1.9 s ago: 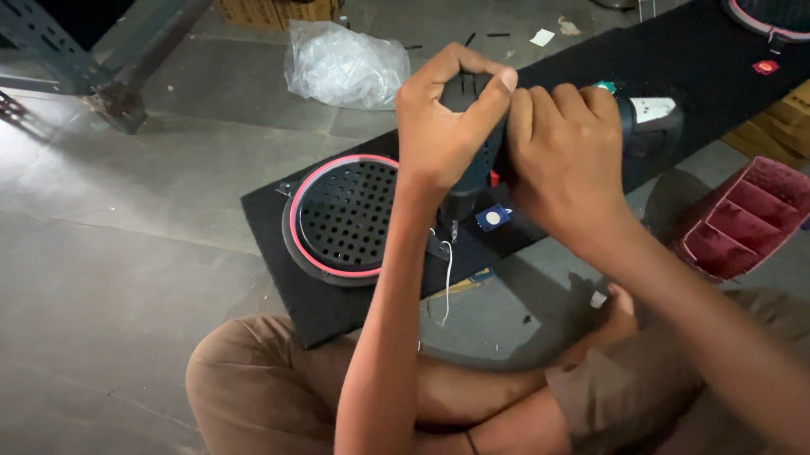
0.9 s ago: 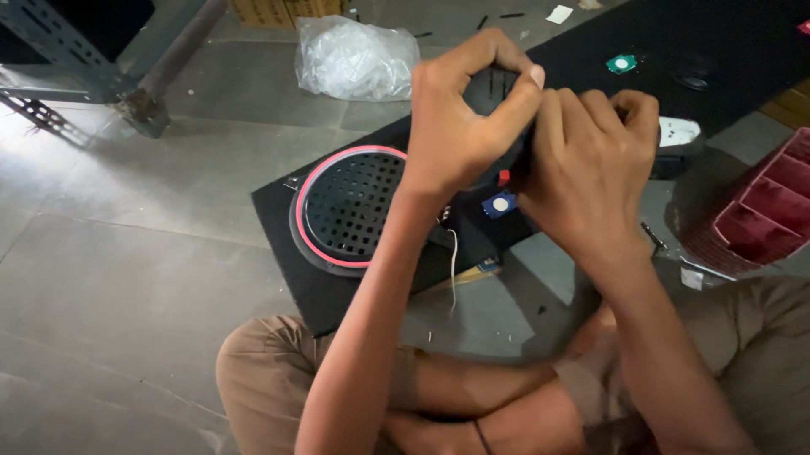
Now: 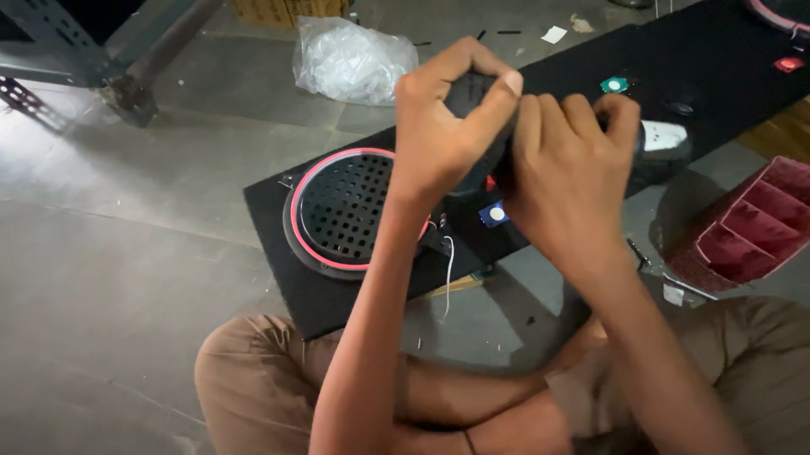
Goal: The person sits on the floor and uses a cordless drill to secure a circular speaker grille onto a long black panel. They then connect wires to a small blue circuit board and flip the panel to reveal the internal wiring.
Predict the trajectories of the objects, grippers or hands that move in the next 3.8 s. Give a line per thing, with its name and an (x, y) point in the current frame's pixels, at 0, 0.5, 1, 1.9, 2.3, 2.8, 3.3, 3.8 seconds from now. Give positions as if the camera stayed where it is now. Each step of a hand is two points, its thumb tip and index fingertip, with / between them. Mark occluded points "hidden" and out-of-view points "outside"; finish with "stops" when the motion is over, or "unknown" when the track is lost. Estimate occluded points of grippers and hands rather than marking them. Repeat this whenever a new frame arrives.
cordless drill: (499, 147) (480, 128) (477, 128) (473, 131) stops
left hand: (511, 82)/(502, 83) (487, 48)/(480, 56) (479, 54)/(471, 63) (474, 59)/(471, 64) (473, 58)/(469, 65) (468, 55)/(464, 60) stops
right hand: (510, 157)/(529, 138) (516, 133)/(518, 114) (514, 128)/(514, 109) (514, 131)/(513, 117) (514, 132)/(510, 111) (513, 125)/(508, 98) stops

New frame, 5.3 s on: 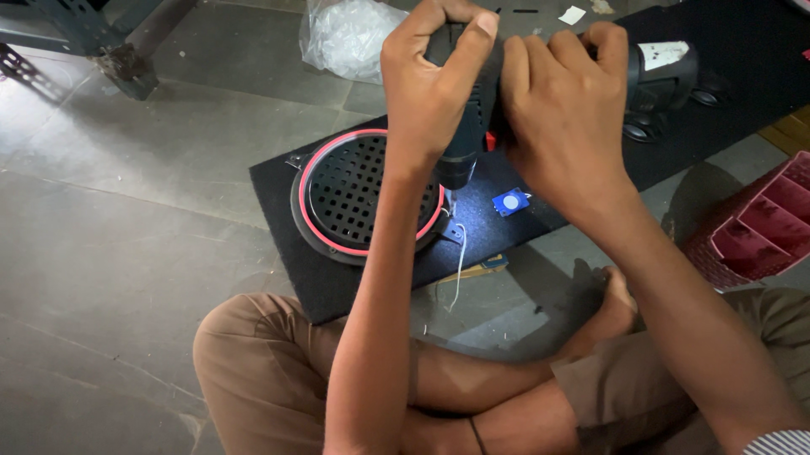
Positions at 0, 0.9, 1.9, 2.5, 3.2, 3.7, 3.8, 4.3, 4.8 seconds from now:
cordless drill: (483, 104) (487, 104) (489, 104) (489, 103) (496, 100) (506, 100) stops
left hand: (485, 20)/(484, 28) (489, 21)/(486, 27) (492, 22)/(487, 28) (492, 18)/(486, 26) (499, 17)/(493, 19) (502, 23)/(499, 26) stops
right hand: (524, 108)/(526, 80) (528, 107)/(530, 69) (529, 111)/(529, 77) (528, 109)/(529, 79) (524, 103)/(530, 76) (507, 125)/(525, 69) (505, 113)/(525, 66) (519, 86)/(526, 71) (522, 85)/(534, 75)

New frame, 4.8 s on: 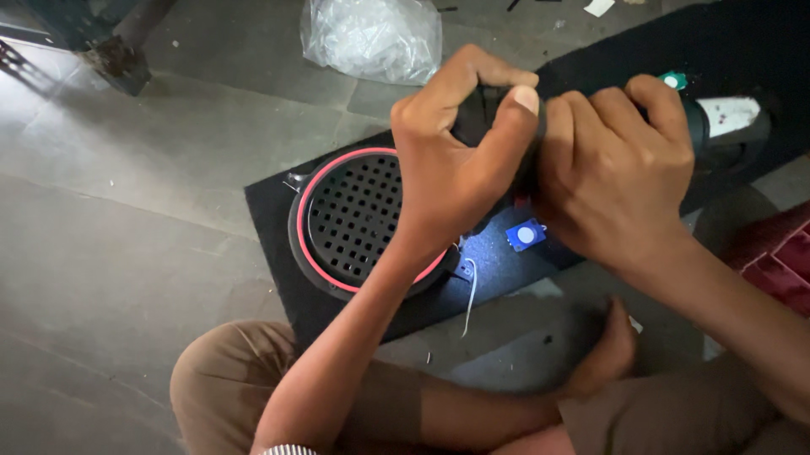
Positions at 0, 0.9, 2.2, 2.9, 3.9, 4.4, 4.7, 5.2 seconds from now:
cordless drill: (529, 162) (493, 129) (537, 181) (531, 170) stops
left hand: (521, 84)/(516, 94) (492, 49)/(497, 55) (542, 114)/(539, 112) (531, 96)/(527, 102) stops
right hand: (546, 139)/(562, 133) (531, 135)/(536, 108) (562, 156)/(573, 146) (548, 149)/(567, 132) (549, 150)/(568, 142) (555, 140)/(570, 144) (558, 145)/(569, 137) (543, 159)/(567, 137)

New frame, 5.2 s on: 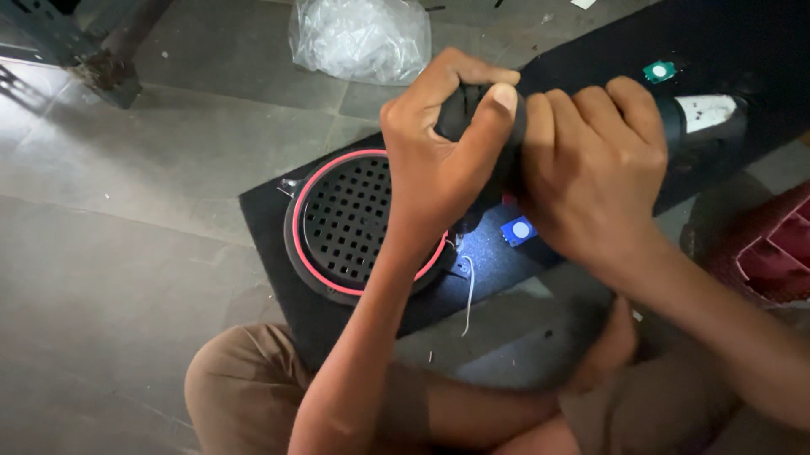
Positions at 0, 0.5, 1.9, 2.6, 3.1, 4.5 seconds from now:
cordless drill: (509, 157) (505, 162) (491, 173) stops
right hand: (523, 147)/(543, 125) (515, 168)/(534, 137) (523, 169)/(533, 143) (522, 164)/(531, 135) (524, 165)/(530, 139) (522, 172)/(528, 135)

